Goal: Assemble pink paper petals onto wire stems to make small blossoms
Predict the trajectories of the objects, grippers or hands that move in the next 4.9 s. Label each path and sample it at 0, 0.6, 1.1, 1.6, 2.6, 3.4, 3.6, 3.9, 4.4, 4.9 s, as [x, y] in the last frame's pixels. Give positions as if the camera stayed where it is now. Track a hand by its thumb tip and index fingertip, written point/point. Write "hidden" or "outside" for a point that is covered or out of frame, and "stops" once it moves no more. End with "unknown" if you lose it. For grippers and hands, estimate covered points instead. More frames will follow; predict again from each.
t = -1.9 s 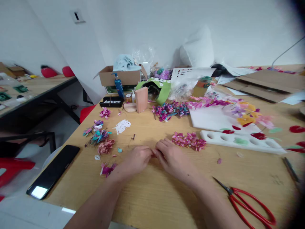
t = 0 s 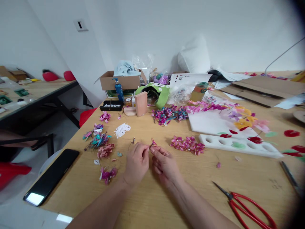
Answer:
pink paper blossom on wire stem: [153, 145] [156, 146] [158, 143] [152, 145] [149, 145] [140, 140] [139, 140] [143, 144] [148, 147] [149, 146]
left hand: [147, 149]/[151, 150] [150, 153]/[156, 149] [155, 152]/[160, 150] [153, 150]/[153, 147] [151, 149]/[149, 149] [144, 141]/[142, 142] [143, 140]/[141, 142] [147, 145]/[146, 146] [152, 150]/[152, 150] [152, 148]/[151, 149]
right hand: [152, 148]/[153, 150] [154, 147]/[156, 152] [155, 144]/[157, 148] [150, 147]/[151, 151] [149, 149]/[150, 152] [146, 154]/[146, 159] [146, 153]/[146, 159] [149, 149]/[150, 155] [154, 146]/[155, 152] [151, 146]/[153, 153]

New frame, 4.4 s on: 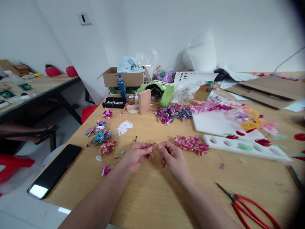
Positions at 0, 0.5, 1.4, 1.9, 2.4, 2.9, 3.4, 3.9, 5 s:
left hand: [156, 149]/[155, 148] [155, 147]/[154, 148] [152, 144]/[149, 144] [151, 144]/[149, 144] [153, 145]/[151, 145] [153, 145]/[151, 146] [155, 147]/[152, 146] [157, 148]/[154, 149] [152, 148]/[148, 143]
right hand: [157, 144]/[158, 151] [155, 145]/[156, 151] [150, 157]/[147, 159] [152, 159]/[149, 161] [150, 159]/[147, 161] [150, 151]/[148, 158] [154, 148]/[153, 154] [160, 151]/[158, 154] [155, 154]/[155, 155]

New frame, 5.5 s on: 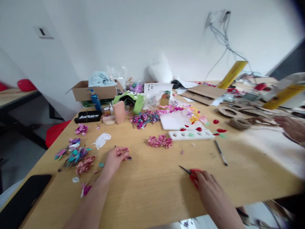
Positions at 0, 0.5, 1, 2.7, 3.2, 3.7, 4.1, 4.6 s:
red-handled scissors: [194, 176] [193, 183] [148, 199] [126, 173] [127, 171] [141, 177] [150, 181] [180, 173]
left hand: [132, 154]/[128, 150] [132, 152]/[127, 147] [130, 152]/[126, 146] [128, 151]/[126, 142] [127, 151]/[126, 142] [125, 150]/[126, 141] [126, 148]/[123, 140] [130, 151]/[127, 147]
right hand: [203, 182]/[195, 179] [194, 183]/[190, 183] [146, 184]/[137, 203] [128, 158]/[122, 171] [127, 157]/[123, 170] unknown

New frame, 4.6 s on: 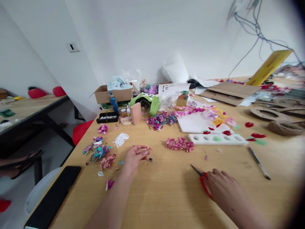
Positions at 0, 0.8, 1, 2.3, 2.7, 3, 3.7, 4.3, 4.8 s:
pink paper blossom on wire stem: [149, 150] [146, 146] [147, 145] [153, 156] [155, 156] [148, 154] [151, 158] [149, 154] [148, 154]
left hand: [150, 152]/[146, 147] [145, 147]/[141, 141] [145, 147]/[142, 145] [154, 156]/[156, 159] [155, 157]/[158, 159] [148, 154]/[151, 157] [151, 160]/[152, 164] [148, 157]/[150, 159] [148, 156]/[150, 157]
right hand: [209, 178]/[207, 183] [144, 151]/[145, 155] [144, 150]/[145, 154] [151, 150]/[152, 154] [152, 147]/[154, 153] [155, 148]/[156, 154] [152, 151]/[153, 157] stops

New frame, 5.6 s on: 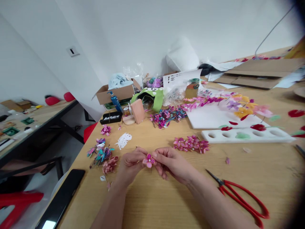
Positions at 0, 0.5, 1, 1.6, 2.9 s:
pink paper blossom on wire stem: [149, 161] [149, 154] [147, 152] [154, 161] [148, 150]
left hand: [149, 164]/[151, 165] [149, 157]/[152, 157] [148, 156]/[150, 156] [154, 164]/[156, 168] [147, 153]/[151, 153]
right hand: [151, 153]/[154, 164] [150, 153]/[152, 160] [149, 154]/[153, 161] [156, 148]/[157, 154] [151, 154]/[152, 155]

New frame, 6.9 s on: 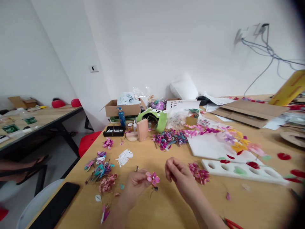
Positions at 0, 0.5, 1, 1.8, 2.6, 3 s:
pink paper blossom on wire stem: [153, 178] [157, 188] [160, 194] [161, 200] [161, 198] [161, 195]
left hand: [154, 179]/[156, 185] [157, 188]/[160, 199] [159, 194]/[160, 205] [158, 197]/[157, 207] [160, 196]/[159, 206] [159, 193]/[160, 201]
right hand: [167, 158]/[168, 168] [156, 179]/[157, 191] [156, 188]/[157, 187] [155, 193]/[156, 192] [157, 194]/[157, 191] [157, 190]/[157, 188]

